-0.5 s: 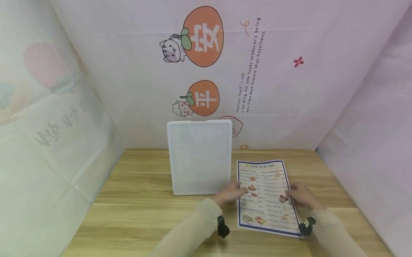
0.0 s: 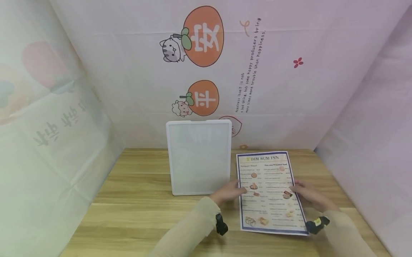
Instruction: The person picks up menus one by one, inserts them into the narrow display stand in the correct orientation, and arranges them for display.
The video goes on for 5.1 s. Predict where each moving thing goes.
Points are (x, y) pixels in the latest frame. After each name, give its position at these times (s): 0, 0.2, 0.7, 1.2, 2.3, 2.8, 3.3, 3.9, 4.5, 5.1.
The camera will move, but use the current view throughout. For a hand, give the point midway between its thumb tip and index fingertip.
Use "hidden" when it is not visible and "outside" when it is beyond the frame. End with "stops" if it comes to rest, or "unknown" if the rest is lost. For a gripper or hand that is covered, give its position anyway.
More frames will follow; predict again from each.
blue-bordered dim sum menu sheet: (268, 191) (270, 188) (270, 182) (266, 177) (252, 153) (241, 139) (229, 125) (217, 106) (216, 104) (215, 101)
left hand: (253, 185) (251, 187) (247, 180) (243, 173) (229, 153) (217, 140) (203, 127) (190, 110) (190, 108) (190, 106)
right hand: (293, 186) (294, 184) (296, 180) (291, 176) (279, 156) (271, 143) (260, 128) (250, 109) stops

